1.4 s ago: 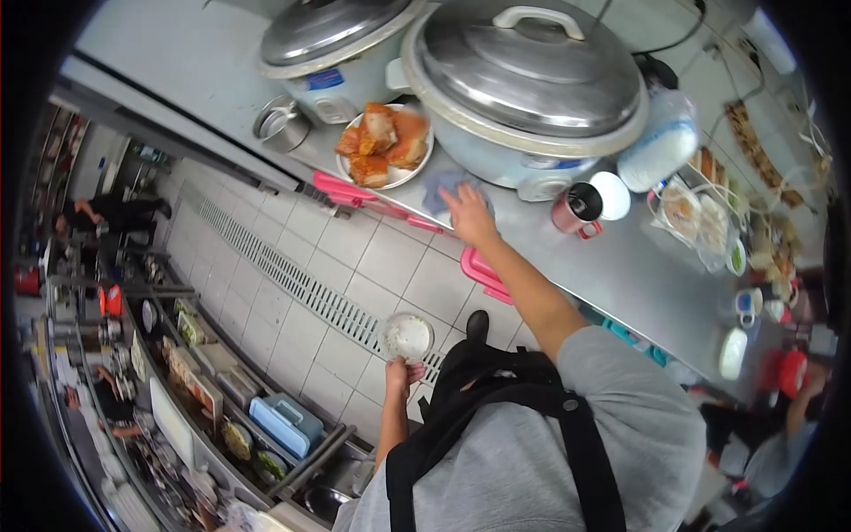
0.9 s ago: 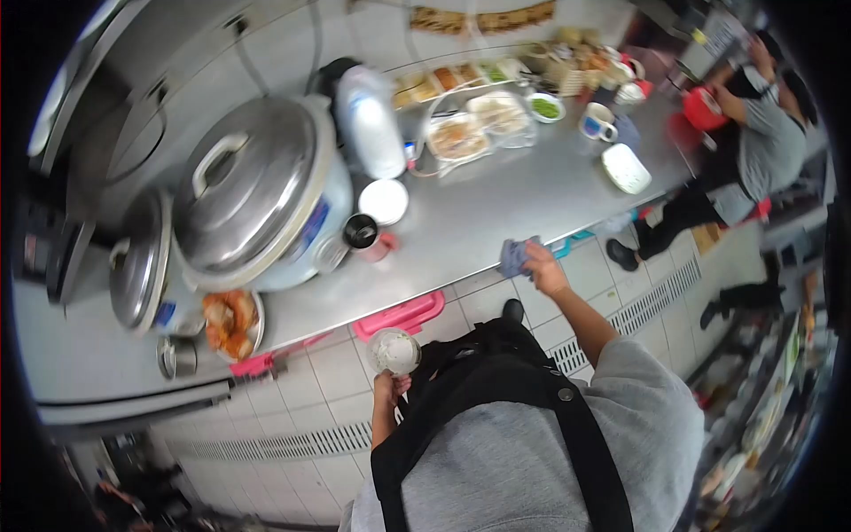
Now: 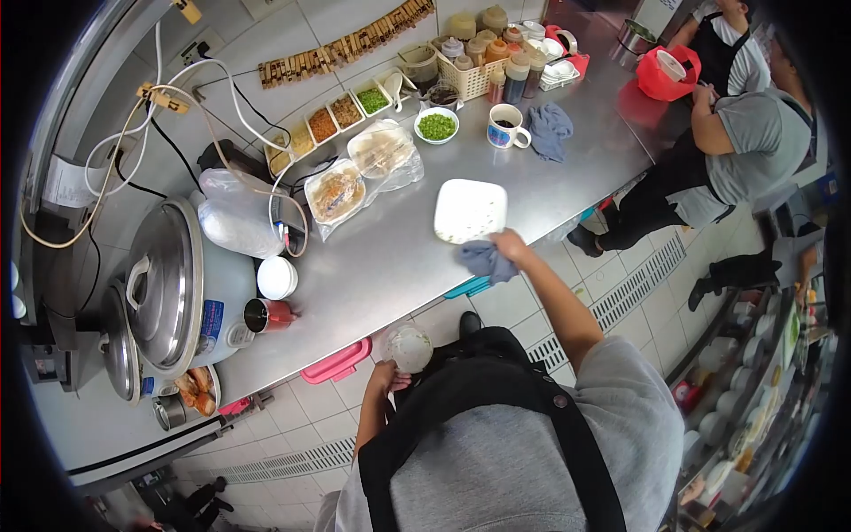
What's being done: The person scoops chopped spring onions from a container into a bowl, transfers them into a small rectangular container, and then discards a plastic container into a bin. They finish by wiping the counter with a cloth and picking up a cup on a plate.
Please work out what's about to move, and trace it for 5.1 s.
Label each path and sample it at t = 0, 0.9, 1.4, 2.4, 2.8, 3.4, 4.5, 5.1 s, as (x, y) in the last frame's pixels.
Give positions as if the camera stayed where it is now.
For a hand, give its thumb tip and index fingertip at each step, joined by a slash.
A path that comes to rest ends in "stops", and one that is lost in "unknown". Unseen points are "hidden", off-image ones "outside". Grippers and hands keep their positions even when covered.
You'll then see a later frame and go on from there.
blue cleaning cloth: (487, 261) (473, 179) (513, 207) stops
round clear plastic bowl: (406, 348) (410, 363) (357, 380) (328, 398) (334, 386) (343, 376) (460, 339) (659, 310)
white square plate: (471, 211) (434, 217) (434, 217) (434, 217) (434, 217) (371, 256) (532, 311) (691, 350)
red metal mug: (269, 315) (269, 315) (269, 315) (267, 315) (325, 273) (364, 247) (553, 315) (710, 354)
left hand: (395, 362)/(404, 368) (397, 379)/(409, 387) (349, 403)/(362, 404) (324, 420)/(337, 418) (327, 407)/(338, 405) (333, 396)/(344, 395) (437, 342)/(438, 351) (653, 301)/(644, 309)
right hand: (487, 232)/(488, 242) (480, 180)/(477, 167) (464, 185)/(478, 177) (268, 316)/(283, 315) (331, 274)/(349, 282) (380, 230)/(397, 240) (578, 326)/(569, 332) (714, 373)/(707, 370)

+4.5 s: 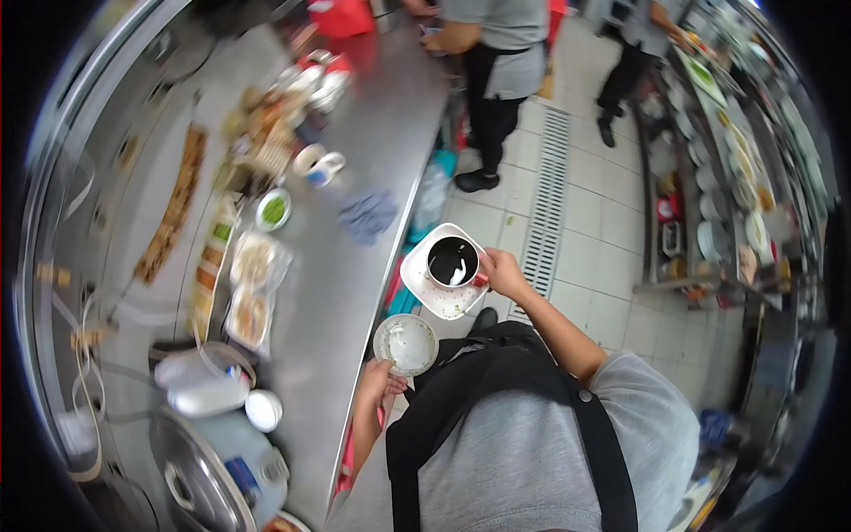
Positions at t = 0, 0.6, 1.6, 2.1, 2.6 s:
round clear plastic bowl: (406, 344) (552, 176) (563, 32) outside outside
white square plate: (444, 275) (617, 176) (601, 32) outside outside
red metal mug: (452, 265) (634, 163) (609, 19) outside outside
left hand: (389, 361)/(399, 366) (537, 176)/(538, 188) (561, 31)/(563, 39) outside outside
right hand: (479, 255)/(479, 265) (653, 174)/(645, 177) (620, 22)/(619, 27) outside outside

